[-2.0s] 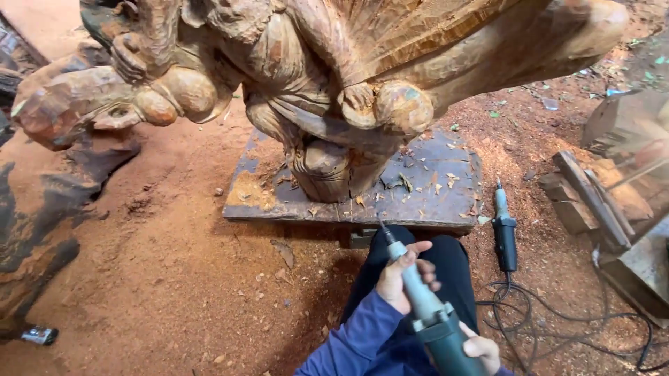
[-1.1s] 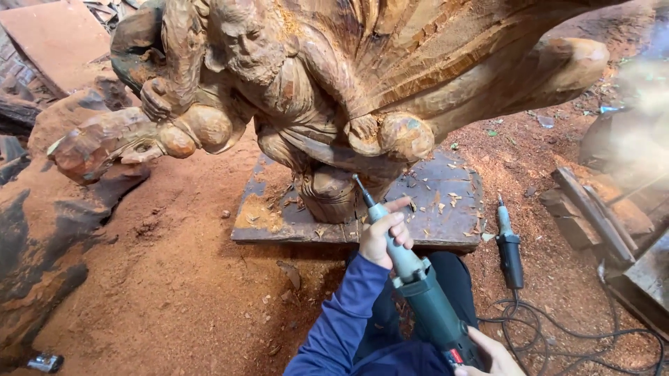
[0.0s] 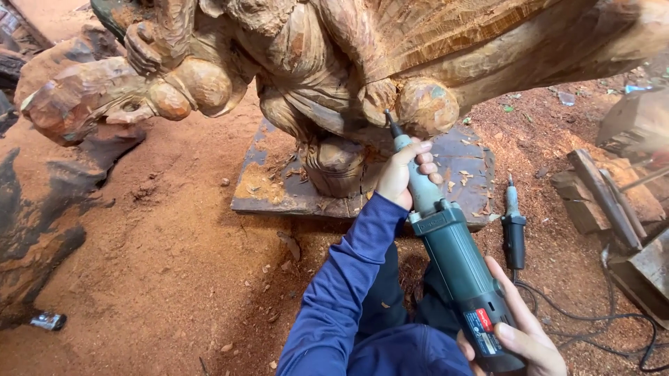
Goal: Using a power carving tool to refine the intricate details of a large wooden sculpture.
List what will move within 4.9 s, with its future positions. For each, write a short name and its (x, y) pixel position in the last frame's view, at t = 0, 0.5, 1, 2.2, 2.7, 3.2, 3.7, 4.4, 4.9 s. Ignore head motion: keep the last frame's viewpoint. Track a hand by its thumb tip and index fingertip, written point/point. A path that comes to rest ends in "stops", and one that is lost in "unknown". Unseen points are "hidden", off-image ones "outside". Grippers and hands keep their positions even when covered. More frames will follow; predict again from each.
right hand: (501, 324)/(488, 259) (506, 328)/(495, 264) (505, 321)/(493, 257) (477, 323)/(476, 259) (486, 318)/(481, 258) (504, 320)/(493, 254) (514, 323)/(496, 253) (497, 326)/(491, 254) (498, 335)/(494, 252)

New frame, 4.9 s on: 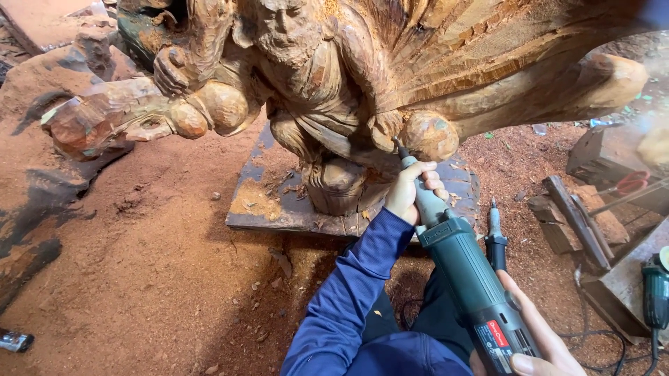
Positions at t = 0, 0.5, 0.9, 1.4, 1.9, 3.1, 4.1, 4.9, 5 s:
large teal die grinder: (456, 251) (458, 250) (460, 252) (462, 252) (464, 253) (451, 254) (457, 285) (445, 269) (435, 267)
left hand: (436, 163)/(422, 173) (437, 164)/(423, 172) (441, 165)/(427, 173) (437, 165)/(425, 172) (443, 165)/(428, 174) (432, 166)/(423, 172) (470, 210)/(457, 177) (429, 201)/(433, 198) (421, 200)/(427, 196)
right hand: (512, 352)/(499, 274) (521, 348)/(504, 271) (505, 334)/(509, 280) (521, 314)/(514, 273) (514, 341)/(517, 281) (486, 349)/(490, 273) (468, 340)/(473, 300) (462, 331)/(472, 282) (453, 328)/(466, 278)

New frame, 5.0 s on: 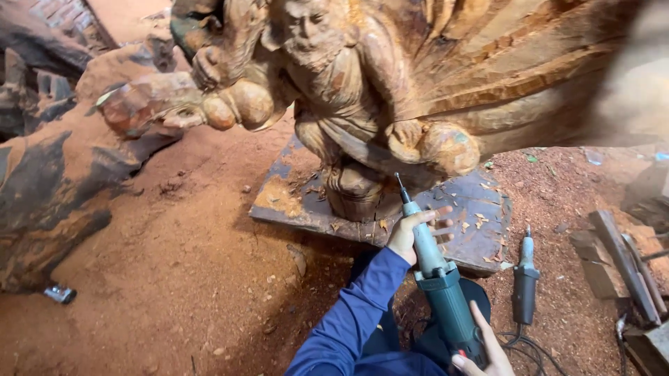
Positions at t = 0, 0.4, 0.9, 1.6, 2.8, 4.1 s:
large teal die grinder: (440, 284) (398, 243) (405, 254) (404, 257) (379, 226) (384, 229)
left hand: (432, 213)/(440, 210) (399, 187)/(398, 183) (414, 194)/(398, 187) (411, 199)/(399, 192) (380, 165)/(371, 165) (387, 168)/(373, 167)
right hand: (452, 351)/(475, 302) (404, 312)/(423, 271) (401, 316)/(426, 280) (403, 322)/(426, 285) (379, 288)/(401, 248) (382, 291)/(407, 252)

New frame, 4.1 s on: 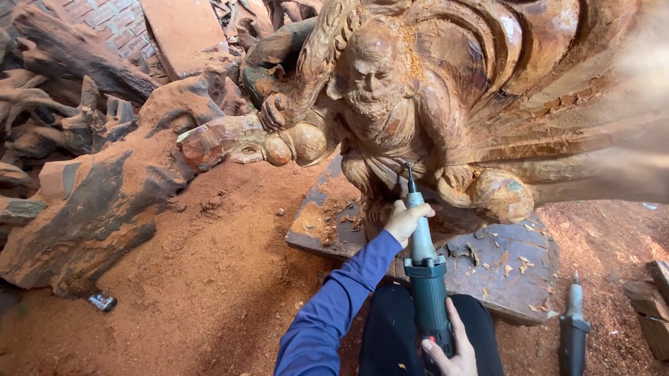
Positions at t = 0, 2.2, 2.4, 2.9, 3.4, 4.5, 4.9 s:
large teal die grinder: (425, 273) (386, 336) (393, 344) (399, 352) (418, 344) (426, 284) (423, 287)
left hand: (431, 211)/(415, 208) (372, 289)/(374, 287) (381, 292)/(384, 290) (385, 297)/(386, 294) (404, 288)/(406, 285) (415, 230)/(424, 221) (414, 230)/(425, 220)

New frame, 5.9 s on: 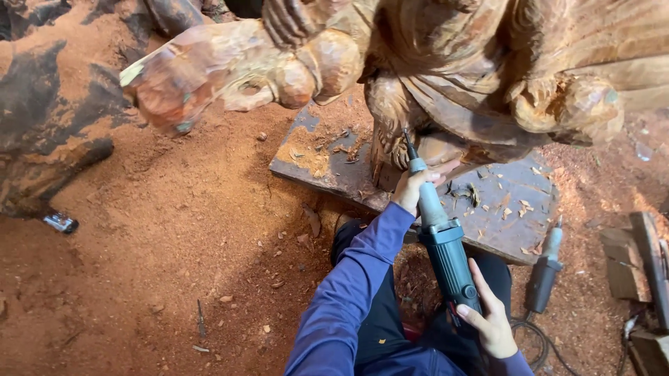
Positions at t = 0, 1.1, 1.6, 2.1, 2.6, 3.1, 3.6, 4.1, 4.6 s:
right hand: (459, 306)/(473, 260) (459, 304)/(469, 259) (460, 304)/(469, 259) (461, 304)/(471, 258) (467, 304)/(477, 258) stops

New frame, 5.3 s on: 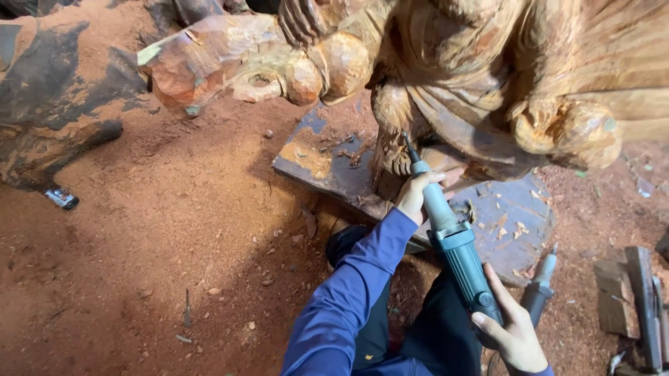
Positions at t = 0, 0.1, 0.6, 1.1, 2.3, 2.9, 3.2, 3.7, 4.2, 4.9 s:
large teal die grinder: (454, 241) (455, 241) (452, 244) (431, 257) (447, 264) (441, 251) (444, 253) (445, 249) stops
left hand: (443, 177)/(449, 176) (440, 174)/(446, 175) (437, 179)/(442, 177) (432, 199)/(437, 194) (447, 194)/(452, 184) (442, 186)/(454, 178) (443, 189)/(456, 179) (443, 189)/(455, 177) (443, 189)/(456, 179) (441, 188)/(451, 182)
right hand: (472, 315)/(488, 267) (471, 311)/(487, 263) (469, 310)/(483, 263) (482, 322)/(474, 296) (451, 337)/(475, 294) (448, 324)/(471, 279) (450, 325)/(473, 279) (452, 312)/(473, 273) (453, 304)/(471, 270) (454, 311)/(471, 270)

